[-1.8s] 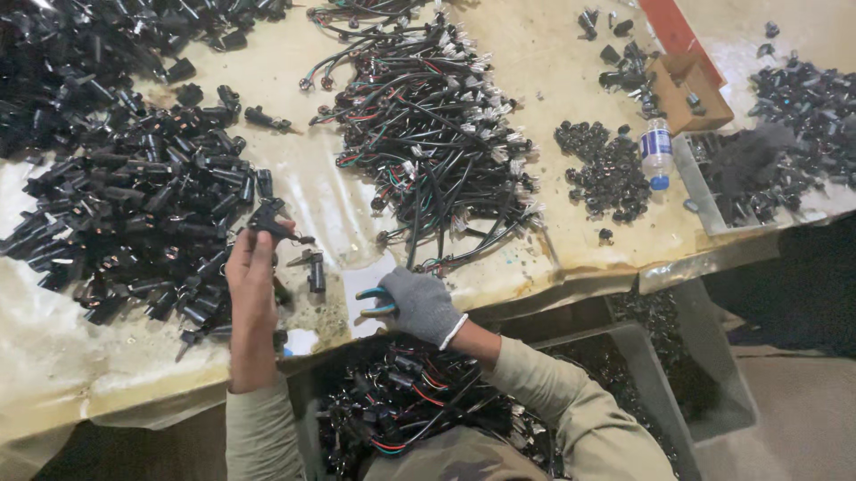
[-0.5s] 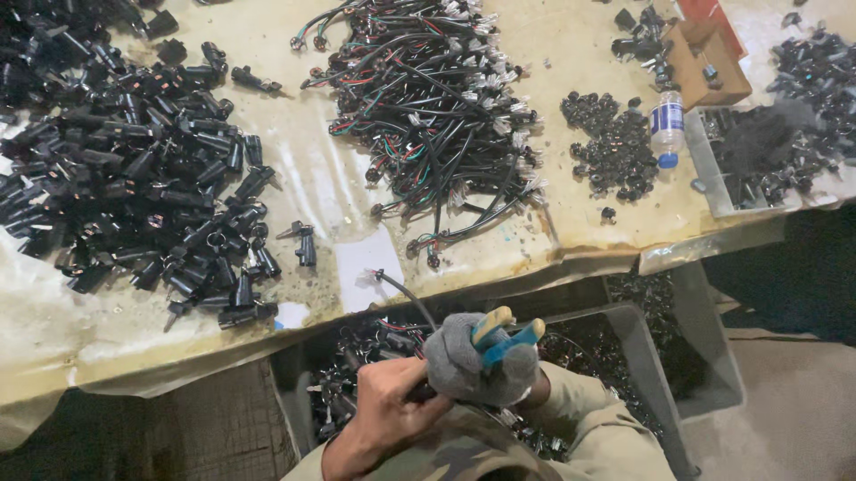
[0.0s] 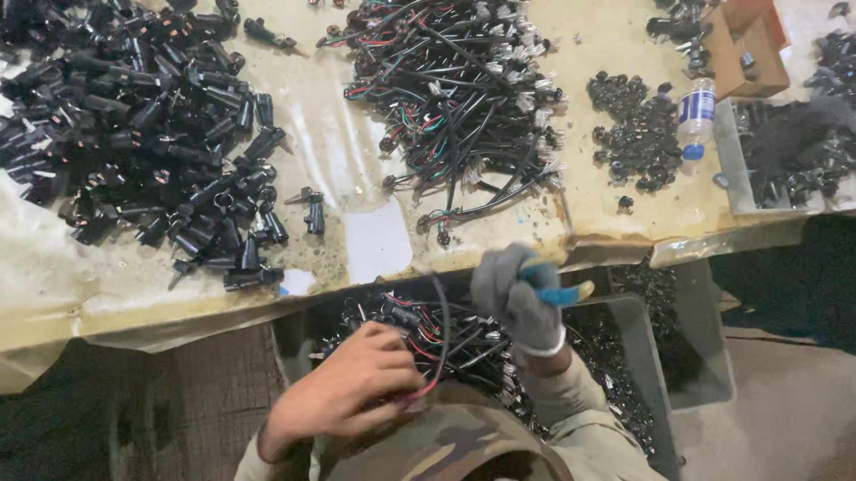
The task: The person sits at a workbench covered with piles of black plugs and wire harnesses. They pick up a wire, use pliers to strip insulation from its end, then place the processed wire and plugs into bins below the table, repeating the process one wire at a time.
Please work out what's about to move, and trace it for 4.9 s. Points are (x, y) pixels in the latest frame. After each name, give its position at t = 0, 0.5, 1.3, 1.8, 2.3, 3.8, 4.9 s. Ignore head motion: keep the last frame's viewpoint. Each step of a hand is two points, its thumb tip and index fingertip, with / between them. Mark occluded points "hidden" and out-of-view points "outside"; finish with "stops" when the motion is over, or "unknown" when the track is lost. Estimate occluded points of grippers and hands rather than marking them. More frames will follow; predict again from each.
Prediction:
blue and yellow handled pliers: (551, 286) (548, 184) (373, 257) (379, 254) (422, 343) (468, 200) (467, 249)
black plug: (314, 212) (314, 212) (335, 289) (353, 307) (388, 350) (385, 351) hidden
black wire harness: hidden hidden (410, 199) (411, 202) (350, 276) (465, 376) hidden
left hand: (401, 404)/(419, 377) (371, 288)/(361, 252) (327, 298)/(346, 269) (349, 310)/(361, 298) (413, 359)/(416, 344) (379, 399)/(406, 364) (378, 290)/(382, 274)
right hand: (499, 288)/(489, 290) (522, 163)/(521, 166) (386, 267)/(377, 240) (372, 257)/(378, 235) (420, 364)/(403, 342) (443, 208)/(458, 203) (420, 254)/(435, 236)

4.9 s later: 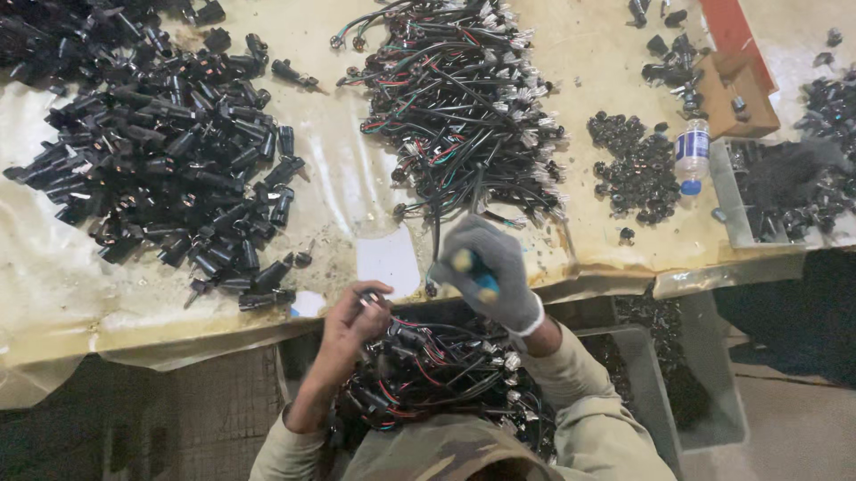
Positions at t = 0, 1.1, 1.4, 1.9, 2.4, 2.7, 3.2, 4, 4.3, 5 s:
blue and yellow handled pliers: (475, 274) (502, 386) (573, 312) (435, 278) (405, 274) (398, 276) (501, 330) (514, 345) (495, 377) (460, 203)
black plug: (370, 302) (427, 393) (394, 398) hidden hidden hidden hidden hidden hidden hidden
black plug: (265, 299) (265, 299) (265, 299) (275, 294) (302, 280) (361, 317) (397, 368) (431, 385) (425, 373) (348, 409)
black wire harness: (436, 240) (443, 310) (463, 387) hidden hidden hidden hidden hidden hidden hidden
black wire harness: hidden (437, 239) (437, 239) (443, 230) (436, 227) (429, 231) (462, 249) (457, 296) (457, 297) (391, 323)
left hand: (386, 314)/(390, 298) (461, 392)/(447, 374) (384, 467)/(418, 430) (279, 306)/(272, 278) (328, 290)/(310, 268) (341, 306)/(374, 300) (417, 374)/(415, 360) (458, 396)/(453, 373) (451, 383)/(447, 364) (362, 423)/(380, 401)
right hand: (429, 278)/(444, 260) (457, 418)/(458, 406) (528, 337)/(524, 327) (429, 291)/(426, 269) (392, 287)/(412, 259) (391, 299)/(404, 274) (439, 338)/(445, 322) (514, 376)/(487, 382) (469, 398)/(469, 390) (449, 215)/(450, 199)

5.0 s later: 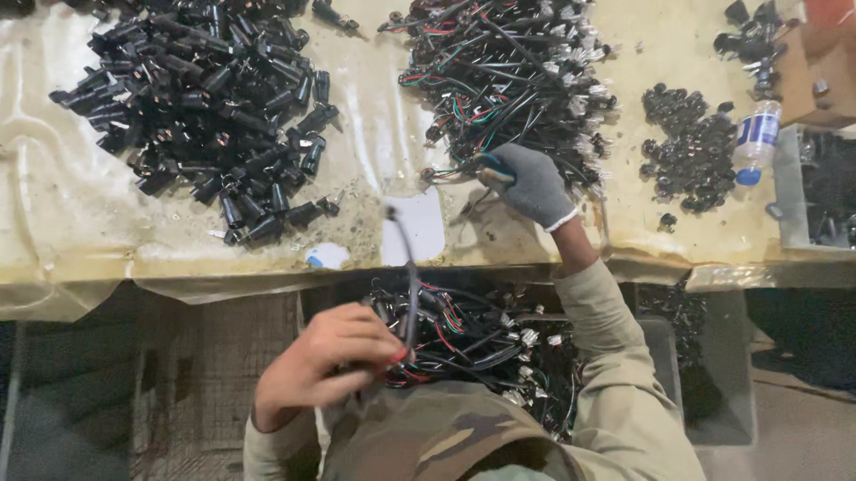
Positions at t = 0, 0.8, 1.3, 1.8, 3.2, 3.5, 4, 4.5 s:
blue and yellow handled pliers: (494, 170) (420, 244) (427, 237) (456, 309) (431, 223) (437, 230) (423, 236) (425, 247)
black plug: (306, 212) (323, 209) (383, 262) (415, 315) hidden hidden hidden hidden
black plug: hidden hidden hidden hidden (267, 226) (287, 220) (405, 269) (381, 277)
black wire harness: (479, 200) (467, 199) (470, 195) (410, 242) hidden hidden hidden hidden
black wire harness: hidden (494, 191) (494, 191) (494, 191) (513, 205) (510, 204) (490, 203) (491, 202)
left hand: (374, 376)/(394, 358) (328, 222)/(315, 200) (381, 263)/(397, 248) (448, 330)/(446, 306) (340, 275)/(335, 240) (316, 233)/(307, 207) (439, 277)/(414, 252) (388, 278)/(397, 280)
right hand: (481, 181)/(483, 164) (409, 261)/(424, 235) (430, 246)/(432, 226) (440, 325)/(440, 306) (427, 213)/(434, 206) (428, 221)/(435, 209) (425, 256)/(418, 224) (419, 262)/(415, 234)

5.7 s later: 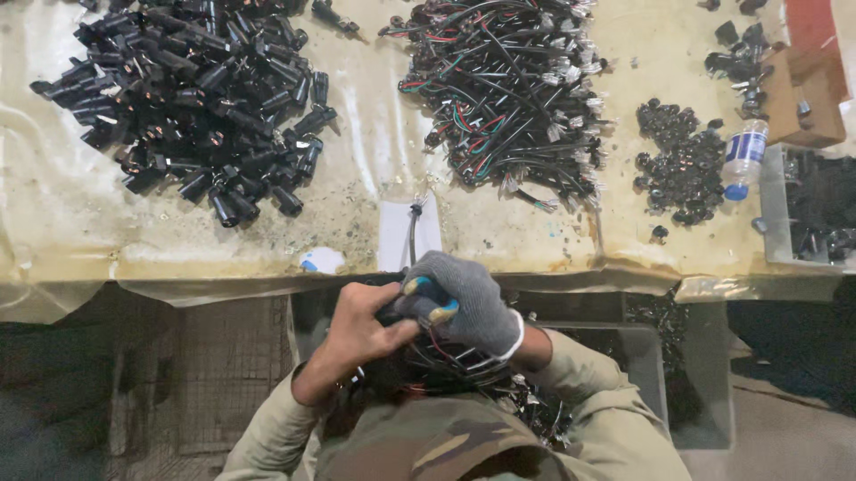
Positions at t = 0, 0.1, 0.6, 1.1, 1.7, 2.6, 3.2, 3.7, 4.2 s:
blue and yellow handled pliers: (431, 298) (437, 318) (546, 317) (519, 366) (492, 141) (530, 197) (464, 149) (478, 164) (436, 211)
black plug: (399, 309) (403, 329) (430, 345) (444, 361) (381, 377) hidden hidden hidden hidden
handful of black plugs: hidden hidden hidden hidden hidden outside (344, 104) (342, 120) (341, 98)
black wire harness: (412, 247) (413, 253) (433, 272) (461, 280) (462, 371) hidden hidden hidden hidden
left hand: (416, 328)/(407, 303) (421, 346)/(422, 322) (451, 341)/(441, 331) (467, 365)/(460, 338) (393, 404)/(422, 366) outside (387, 129)/(394, 93) (382, 160)/(381, 140) (369, 152)/(344, 142)
right hand: (397, 307)/(407, 284) (417, 341)/(414, 315) (519, 338)/(517, 334) (493, 376)/(482, 360) (474, 160)/(495, 138) (526, 206)/(538, 181) (477, 160)/(482, 144) (471, 154)/(480, 140) (425, 214)/(443, 204)

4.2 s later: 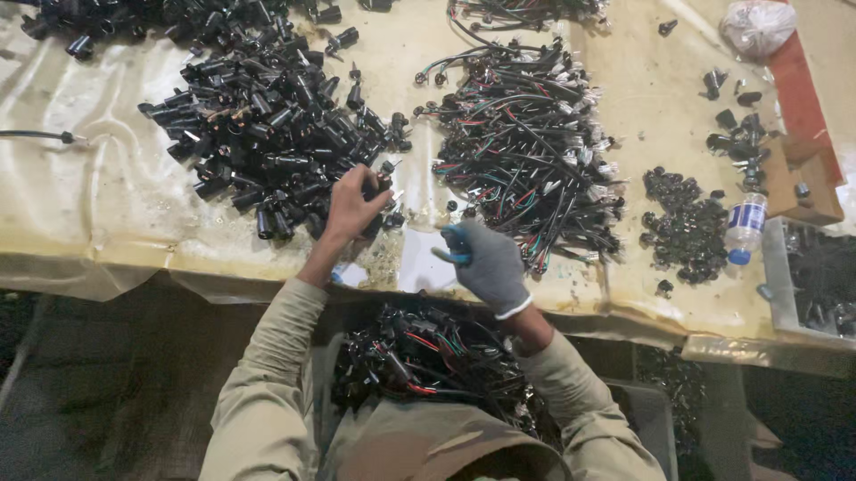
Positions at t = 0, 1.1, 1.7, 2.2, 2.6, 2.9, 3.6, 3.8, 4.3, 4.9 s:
blue and yellow handled pliers: (455, 244) (436, 277) (463, 365) (559, 359) (540, 410) (533, 229) (489, 203) (530, 201) (434, 284) (444, 279)
black plug: (374, 184) (365, 289) (427, 361) (439, 364) (444, 395) (405, 410) hidden hidden hidden hidden
black plug: hidden (360, 228) (360, 228) (360, 228) (360, 228) (360, 228) (373, 220) (376, 218) (408, 268) (387, 299)
black wire harness: hidden (491, 252) (439, 255) (438, 285) (451, 305) (468, 382) hidden hidden hidden hidden
black wire harness: hidden hidden hidden hidden hidden hidden hidden (474, 252) (471, 237) (482, 231)
left hand: (400, 187)/(381, 177) (363, 281)/(370, 277) (444, 387)/(445, 362) (454, 372)/(458, 351) (469, 405)/(472, 375) (395, 439)/(433, 422) (373, 220)/(370, 187) (377, 226)/(365, 206) (401, 246)/(429, 237) (381, 287)/(393, 286)
right hand: (445, 246)/(462, 239) (428, 289)/(444, 271) (455, 385)/(452, 359) (528, 335)/(518, 359) (495, 412)/(494, 417) (507, 234)/(518, 231) (472, 219)/(485, 187) (494, 196)/(493, 200) (432, 296)/(434, 269) (433, 284)/(449, 269)

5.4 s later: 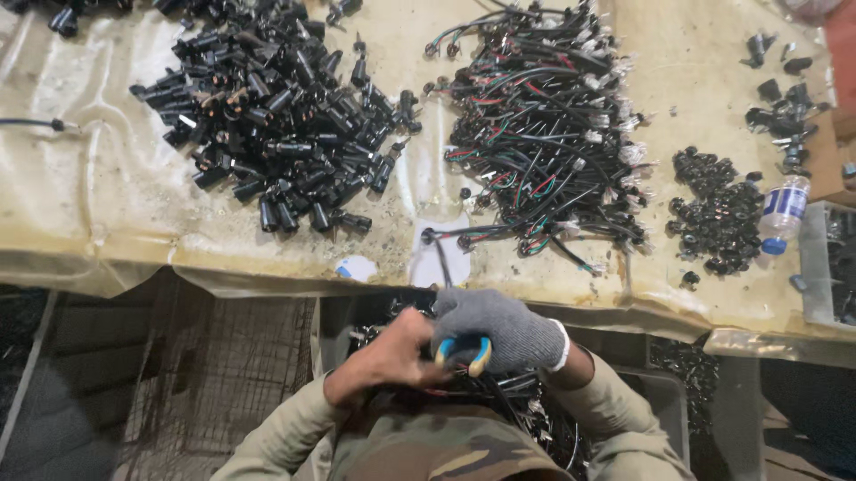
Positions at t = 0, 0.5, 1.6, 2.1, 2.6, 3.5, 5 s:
blue and yellow handled pliers: (463, 350) (583, 348) (427, 254) (433, 267) (430, 267) (533, 297) (518, 197)
black plug: (428, 350) (445, 354) hidden hidden hidden hidden hidden
black plug: (353, 222) (353, 222) (353, 222) (392, 187) (387, 257) (421, 319) (391, 328)
black wire harness: (444, 267) (462, 280) hidden hidden hidden hidden hidden
black wire harness: (479, 231) (479, 231) (490, 230) (497, 238) (493, 237) (508, 248) (452, 312)
left hand: (450, 375)/(457, 354) (464, 354)/(466, 337) (417, 341)/(431, 308) (398, 197)/(388, 171) (390, 265)/(391, 243) (445, 327)/(449, 314) (419, 340)/(435, 328)
right hand: (457, 363)/(447, 343) (525, 340)/(525, 342) (425, 247)/(429, 237) (424, 270)/(431, 251) (420, 276)/(434, 259) (469, 286)/(484, 277) (492, 207)/(507, 207)

